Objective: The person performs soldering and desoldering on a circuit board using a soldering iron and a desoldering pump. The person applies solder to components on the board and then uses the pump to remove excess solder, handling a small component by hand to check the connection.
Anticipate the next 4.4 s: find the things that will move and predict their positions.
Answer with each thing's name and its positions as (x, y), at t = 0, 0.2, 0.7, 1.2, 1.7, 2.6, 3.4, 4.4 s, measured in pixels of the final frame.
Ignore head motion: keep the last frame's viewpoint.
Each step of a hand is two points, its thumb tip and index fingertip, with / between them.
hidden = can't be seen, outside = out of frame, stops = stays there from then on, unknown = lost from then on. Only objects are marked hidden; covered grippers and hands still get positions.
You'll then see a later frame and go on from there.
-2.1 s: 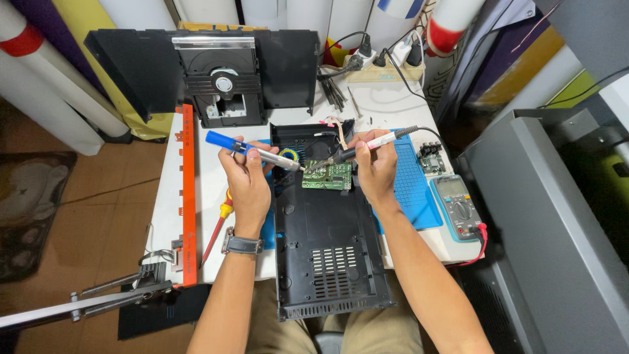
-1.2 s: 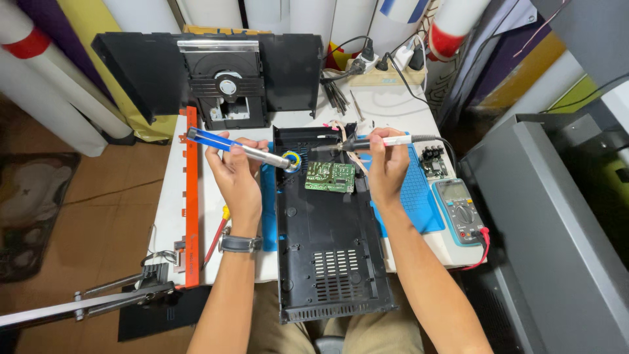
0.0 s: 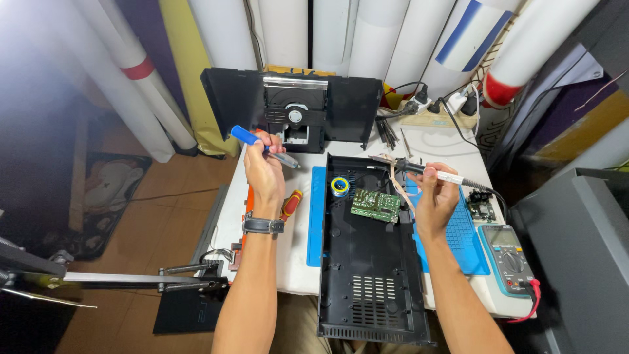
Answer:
white and black soldering iron: (427, 171) (427, 171) (391, 178) (405, 170) stops
blue and silver desoldering pump: (265, 148) (280, 148) (310, 188) (309, 185) stops
green circuit board: (375, 205) (375, 205) (376, 205) (380, 190) stops
left hand: (258, 140)/(266, 143) (267, 136)/(277, 138) (315, 175)/(299, 164) (348, 166)/(344, 157) (359, 167)/(364, 165) (362, 179)/(364, 167) (358, 178)/(358, 175) (357, 181)/(361, 176)
right hand: (430, 170)/(429, 164) (427, 171)/(430, 162) (369, 220)/(385, 188) (369, 207)/(392, 180) (370, 204)/(395, 177) (369, 200)/(397, 178) stops

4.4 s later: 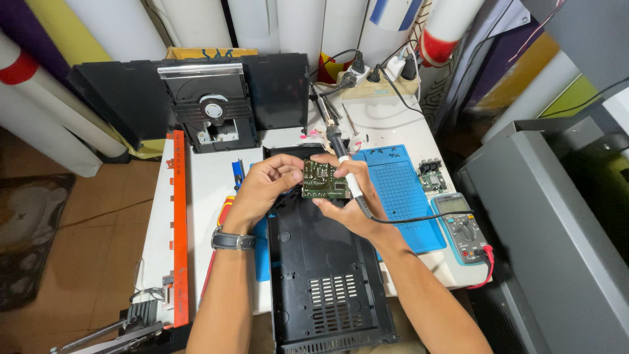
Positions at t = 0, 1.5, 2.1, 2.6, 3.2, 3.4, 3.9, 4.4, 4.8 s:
white and black soldering iron: (343, 157) (339, 158) (347, 157) (345, 157) (374, 151) (388, 151) (388, 161) stops
green circuit board: (323, 180) (324, 176) (325, 177) (325, 177) (322, 167) stops
left hand: (298, 174)/(303, 167) (302, 173)/(303, 152) (304, 167)/(310, 161) (301, 164)/(310, 160) (301, 167)/(303, 145) stops
right hand: (315, 198)/(339, 172) (321, 192)/(332, 175) (314, 195)/(339, 171) (313, 197)/(338, 172) (381, 167)/(373, 138) (392, 156)/(381, 135) (394, 159)/(379, 155) stops

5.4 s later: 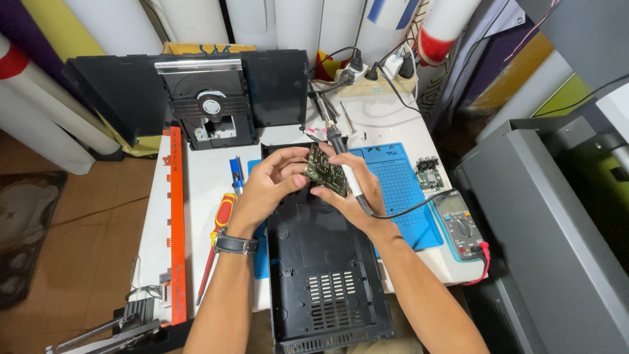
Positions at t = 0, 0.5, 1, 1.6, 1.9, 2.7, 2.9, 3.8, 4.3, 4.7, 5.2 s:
white and black soldering iron: (343, 157) (340, 160) (343, 160) (340, 160) (337, 160) (339, 161) (339, 161) (342, 160) (340, 160) (358, 150) (368, 153)
green circuit board: (325, 171) (325, 176) (326, 176) (325, 180) (325, 180) (327, 180) (327, 180) (329, 178) (327, 178) (322, 174) (313, 163)
left hand: (304, 178)/(307, 152) (302, 171)/(303, 166) (305, 170)/(302, 166) (301, 170)/(304, 169) (299, 169)/(304, 169) (300, 166)/(299, 170) (302, 168)/(298, 171) (303, 167)/(308, 164) (300, 166)/(303, 166) (296, 161)/(303, 157) (283, 153)/(290, 147)
right hand: (313, 194)/(333, 159) (313, 198)/(332, 163) (315, 196)/(335, 160) (313, 201)/(336, 163) (309, 203)/(332, 165) (312, 202)/(334, 163) (311, 201)/(333, 163) (312, 199)/(335, 163) (311, 200)/(335, 165) (350, 166)/(352, 137) (381, 150)/(362, 141)

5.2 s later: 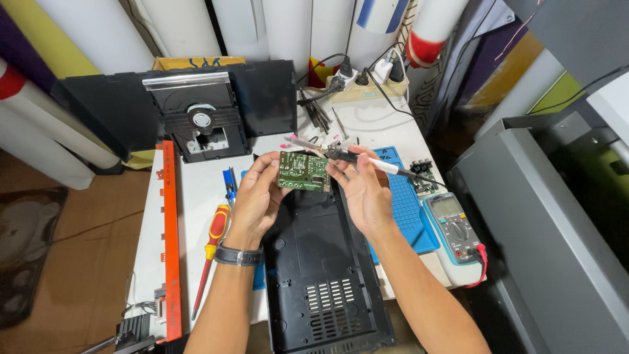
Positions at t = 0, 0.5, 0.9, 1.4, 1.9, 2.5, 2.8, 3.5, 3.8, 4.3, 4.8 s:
white and black soldering iron: (359, 159) (358, 166) (355, 167) (353, 167) (368, 159) (339, 160) (338, 160) (319, 176) (328, 169) (341, 161) (414, 136)
green circuit board: (304, 171) (303, 172) (303, 171) (303, 171) (306, 169) (310, 176) (315, 173) (312, 191) stops
left hand: (274, 162)/(281, 157) (273, 161)/(279, 155) (273, 161)/(279, 155) (273, 162)/(279, 155) (272, 161)/(276, 153) (274, 164)/(282, 154) (265, 160)/(269, 155) (264, 163)/(265, 149) (263, 160)/(267, 151) (259, 160)/(266, 154) (266, 163)/(269, 155)
right hand: (370, 155)/(351, 147) (361, 161)/(355, 161) (358, 162)/(352, 161) (356, 164)/(351, 162) (376, 156)/(358, 150) (307, 201)/(330, 156) (309, 195)/(330, 160) (312, 210)/(312, 177) (315, 187)/(319, 167) (344, 173)/(341, 151) (419, 136)/(409, 130)

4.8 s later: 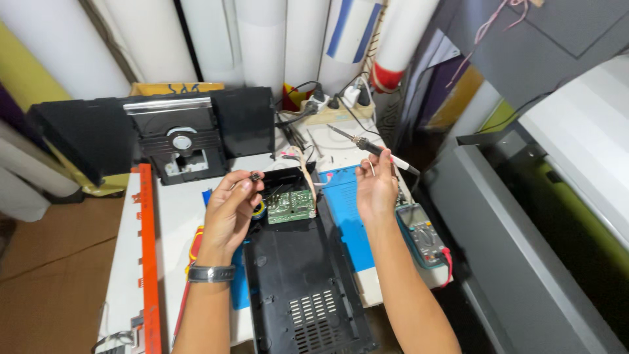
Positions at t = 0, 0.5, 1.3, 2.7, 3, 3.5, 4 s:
white and black soldering iron: (383, 153) (381, 137) (372, 147) (362, 149) stops
small black electronic component: (255, 177) (254, 178) (253, 183) (267, 183) (272, 186) stops
left hand: (246, 183)/(249, 175) (244, 183)/(248, 176) (243, 186)/(247, 180) (258, 187)/(260, 180) (265, 190)/(266, 183) (268, 193)/(267, 177) (272, 185)/(272, 172)
right hand: (389, 153)/(379, 148) (380, 133)/(397, 143) (371, 141)/(371, 149) (278, 186)/(275, 173) (276, 194)/(275, 180) (278, 191)/(278, 175) (280, 189)/(280, 176)

